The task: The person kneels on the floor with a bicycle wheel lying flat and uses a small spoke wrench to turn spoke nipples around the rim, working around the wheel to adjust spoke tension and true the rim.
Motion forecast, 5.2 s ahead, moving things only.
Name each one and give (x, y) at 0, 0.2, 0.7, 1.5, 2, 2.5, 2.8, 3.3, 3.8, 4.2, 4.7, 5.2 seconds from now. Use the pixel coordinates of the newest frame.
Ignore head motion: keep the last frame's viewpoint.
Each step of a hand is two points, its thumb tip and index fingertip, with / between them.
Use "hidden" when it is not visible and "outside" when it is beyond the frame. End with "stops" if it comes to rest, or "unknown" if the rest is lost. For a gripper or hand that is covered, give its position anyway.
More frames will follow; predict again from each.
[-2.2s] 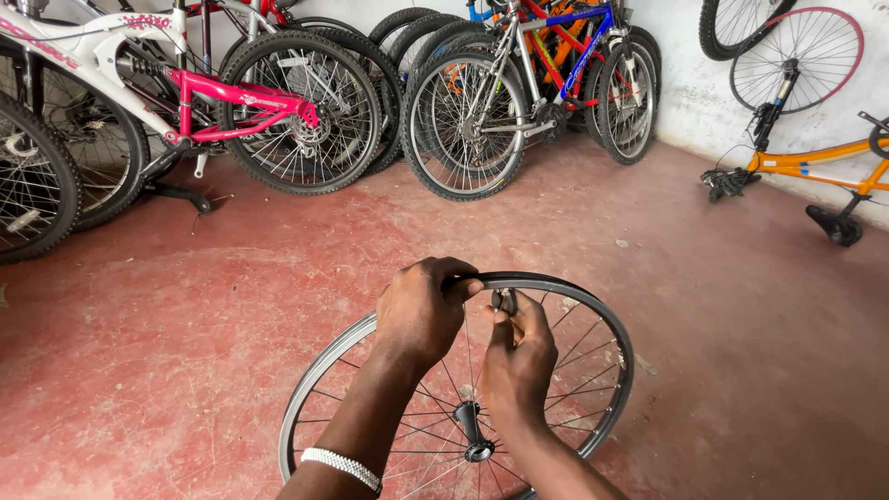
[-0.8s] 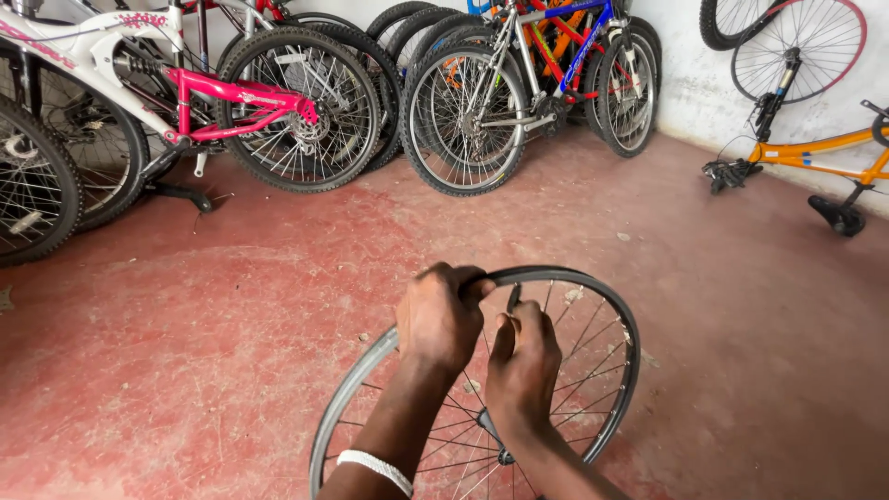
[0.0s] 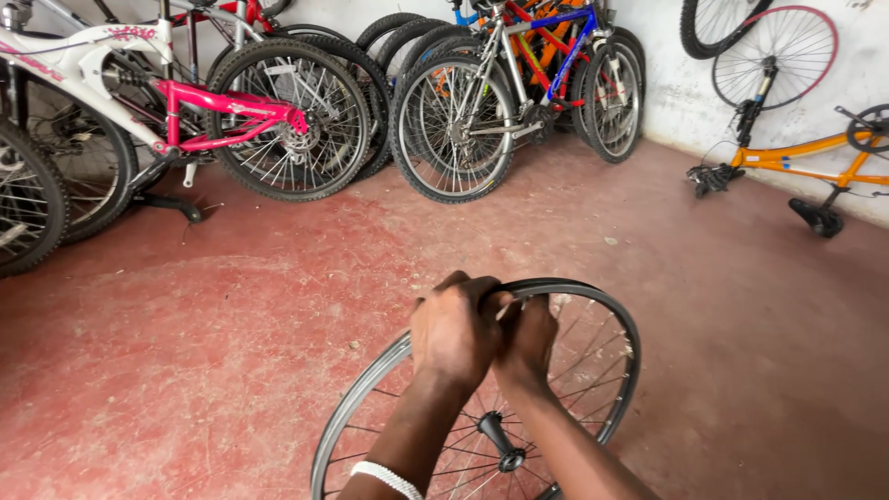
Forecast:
small round spoke wrench: (511, 308) (518, 303) (525, 306) (504, 315) (501, 325) (537, 333) (530, 325) (535, 304) (532, 300) (535, 301) (532, 298) (545, 303)
left hand: (504, 303)/(502, 300) (487, 305)/(491, 292) (479, 295)/(483, 290) (477, 287)/(474, 290) (480, 294)/(478, 290) (481, 295)/(480, 290) (479, 295)/(479, 290) (477, 295)/(476, 292) (469, 284)/(467, 287) (475, 294)/(477, 293) (474, 293)/(474, 292) (481, 292)/(479, 291)
right hand: (530, 289)/(513, 295) (492, 307)/(505, 302) (494, 301)/(526, 315) (505, 314)/(510, 317) (499, 327)/(500, 329) (545, 327)/(542, 326) (534, 328)/(528, 321) (533, 302)/(530, 304) (531, 325)/(533, 305) (519, 300)/(529, 315) (526, 286)/(523, 299) (522, 300)/(533, 320)

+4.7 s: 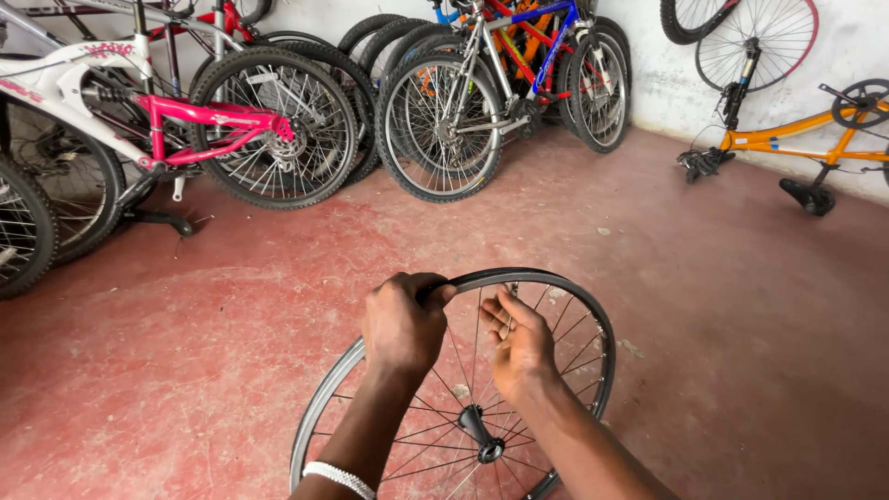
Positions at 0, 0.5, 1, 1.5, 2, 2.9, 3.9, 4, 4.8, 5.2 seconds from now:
small round spoke wrench: (510, 293) (522, 297) (518, 290) (543, 292) (523, 292) (537, 308) (530, 305) (511, 305) (478, 304) (473, 298)
left hand: (448, 291)/(449, 290) (455, 290)/(454, 289) (452, 291)/(453, 290) (480, 292)/(480, 295) (463, 287)/(462, 284) (448, 295)/(453, 292) (460, 294)/(449, 292) (468, 294)/(456, 284) (467, 289)/(459, 291) (457, 286)/(464, 281)
right hand: (503, 282)/(501, 295) (500, 295)/(511, 315) (509, 295)/(532, 291) (534, 295)/(532, 297) (510, 288)/(498, 298) (546, 306)/(547, 295) (534, 301)/(530, 290) (514, 298)/(514, 290) (482, 311)/(493, 287) (484, 303)/(483, 284)

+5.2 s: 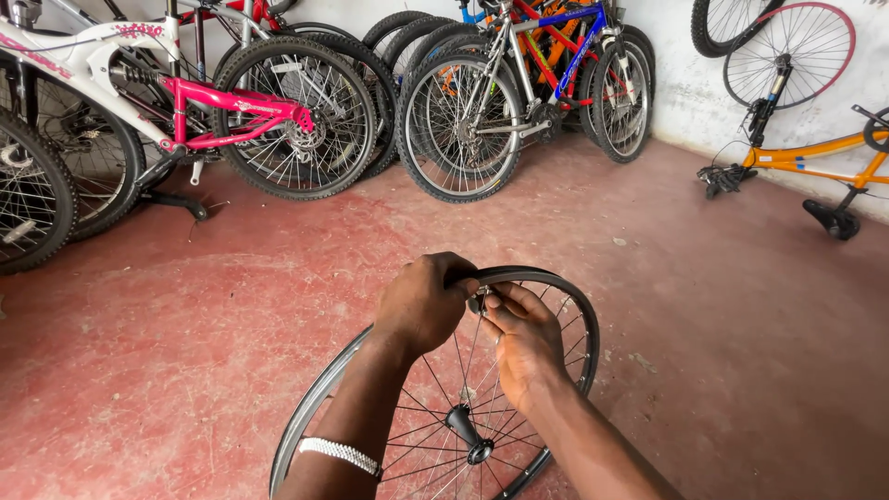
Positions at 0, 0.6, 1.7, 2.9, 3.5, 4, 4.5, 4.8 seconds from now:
small round spoke wrench: (481, 300) (482, 300) (482, 296) (511, 305) (502, 314) (491, 336) (522, 315) (509, 312)
left hand: (465, 286)/(472, 281) (472, 286)/(478, 279) (467, 287)/(473, 275) (487, 299)/(496, 285) (486, 289)/(493, 276) (477, 279)/(473, 273) (478, 277)/(469, 277) (465, 278)/(458, 283)
right hand: (492, 306)/(492, 286) (483, 298)/(484, 278) (467, 308)/(482, 295) (499, 309)/(517, 325) (489, 317)/(507, 327) (488, 348)/(502, 355) (523, 323)/(519, 309) (512, 318)/(504, 311)

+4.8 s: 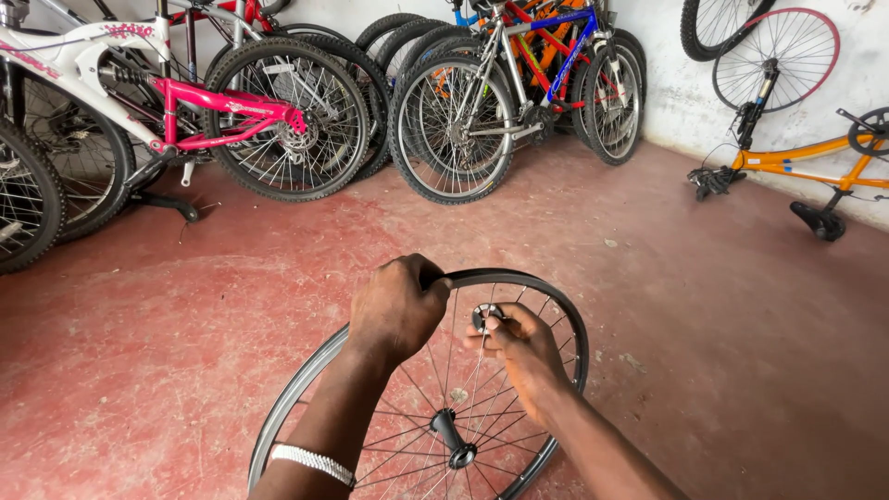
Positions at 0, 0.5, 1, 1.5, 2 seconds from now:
small round spoke wrench: (486, 318) (484, 305) (488, 309) (511, 303) (515, 301)
left hand: (439, 286)/(434, 290) (447, 284)/(449, 283) (450, 289)/(453, 285) (473, 292)/(478, 287) (483, 291)/(485, 285)
right hand: (489, 324)/(482, 318) (462, 311)/(465, 306) (465, 316)/(473, 317) (495, 310)/(506, 318) (505, 309)/(513, 316)

